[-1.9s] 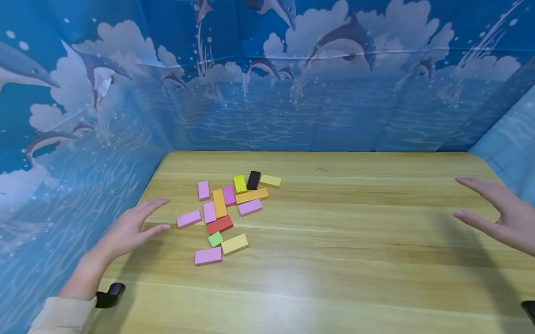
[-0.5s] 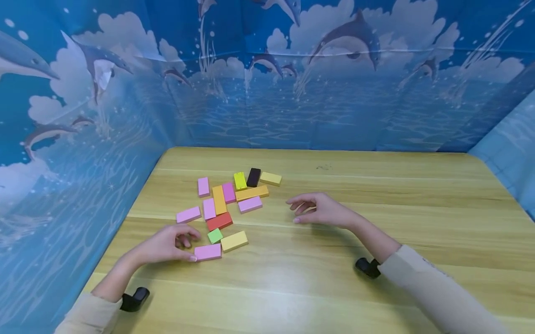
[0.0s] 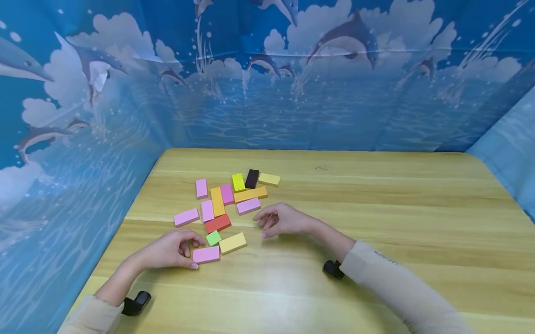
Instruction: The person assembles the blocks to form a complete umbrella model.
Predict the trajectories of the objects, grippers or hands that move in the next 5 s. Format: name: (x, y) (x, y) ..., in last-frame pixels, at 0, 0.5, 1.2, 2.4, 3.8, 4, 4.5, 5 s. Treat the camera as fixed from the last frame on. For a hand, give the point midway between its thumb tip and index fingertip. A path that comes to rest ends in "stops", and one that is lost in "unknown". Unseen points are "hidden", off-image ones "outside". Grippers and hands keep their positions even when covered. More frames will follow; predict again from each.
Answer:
pink rectangular block: (206, 254) (206, 255) (206, 255) (206, 251) (242, 229) (246, 226) (259, 224) (271, 224)
pale yellow rectangular block: (232, 243) (232, 243) (233, 243) (259, 240) (320, 240) (320, 241) stops
left hand: (210, 257) (212, 258) (213, 261) (214, 254) (248, 232) (253, 229) (265, 227) (278, 225)
right hand: (266, 229) (252, 241) (248, 245) (275, 240) (335, 242) (336, 245) (336, 248) (330, 240)

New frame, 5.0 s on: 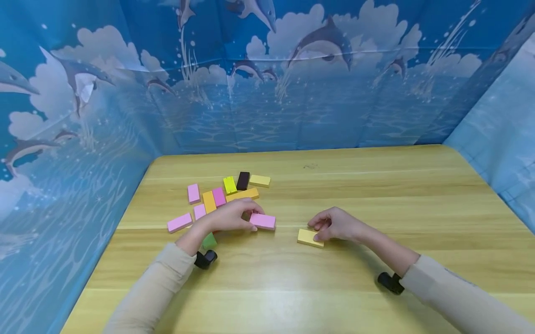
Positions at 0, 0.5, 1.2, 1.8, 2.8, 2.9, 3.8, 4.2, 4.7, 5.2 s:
pink rectangular block: (262, 222) (270, 221) (281, 225) (287, 228) (289, 232) (289, 232) (289, 236) (289, 237) stops
pale yellow rectangular block: (311, 238) (308, 239) (307, 251) (304, 253) (300, 257) (300, 257) (294, 263) (292, 266) stops
left hand: (269, 223) (276, 221) (288, 223) (295, 225) (297, 225) (297, 225) (298, 229) (298, 231) (298, 234) (294, 230)
right hand: (320, 233) (317, 234) (319, 248) (316, 251) (313, 255) (313, 255) (307, 260) (307, 262) (307, 259) (304, 256)

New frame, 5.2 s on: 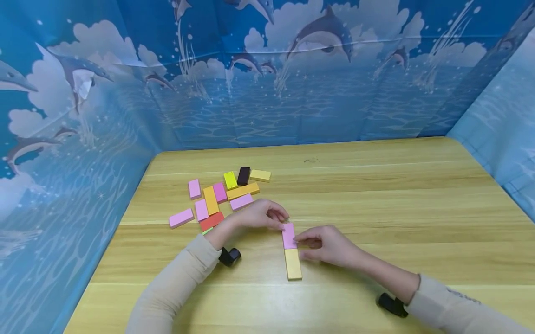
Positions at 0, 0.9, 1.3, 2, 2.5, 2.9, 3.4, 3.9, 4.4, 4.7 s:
pink rectangular block: (181, 218) (181, 218) (181, 218) (181, 218) (181, 217) (181, 217) (181, 218) (179, 214) (189, 202) (205, 197)
left hand: (294, 225) (250, 204) (230, 206) (197, 207) (188, 214) (190, 217) (191, 217) (189, 214) (200, 201) (215, 199)

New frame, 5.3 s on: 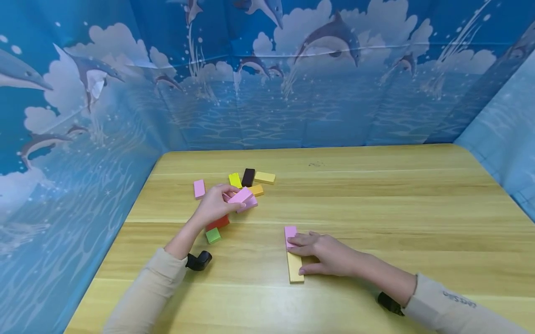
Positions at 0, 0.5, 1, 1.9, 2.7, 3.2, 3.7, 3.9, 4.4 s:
pink rectangular block: (240, 197) (259, 197) (278, 207) (288, 210) (287, 214) stops
left hand: (250, 199) (269, 200) (291, 206) (300, 212) (295, 209) (295, 213) stops

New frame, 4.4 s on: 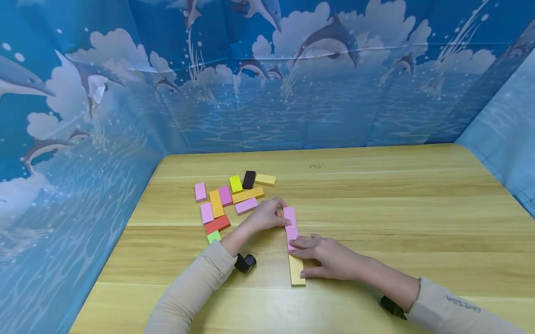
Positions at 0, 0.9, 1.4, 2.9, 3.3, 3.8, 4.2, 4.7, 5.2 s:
left hand: (297, 215) (292, 214) (292, 225) (309, 250) stops
right hand: (303, 263) (303, 261) (309, 239) (313, 210) (298, 197) (283, 188) (271, 189) (265, 189) (263, 190)

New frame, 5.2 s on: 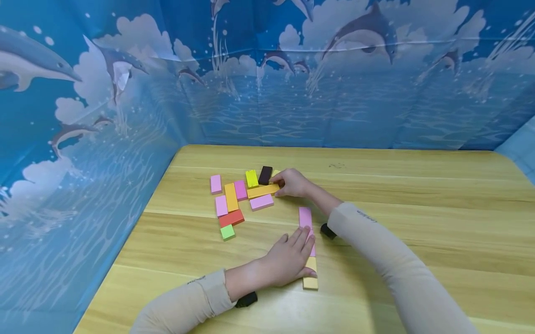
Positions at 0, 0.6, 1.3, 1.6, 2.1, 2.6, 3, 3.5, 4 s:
long orange block: (263, 191) (265, 191) (278, 191) (289, 193) (307, 197) (322, 201) stops
right hand: (281, 188) (283, 190) (298, 191) (309, 193) (326, 197) (341, 202) stops

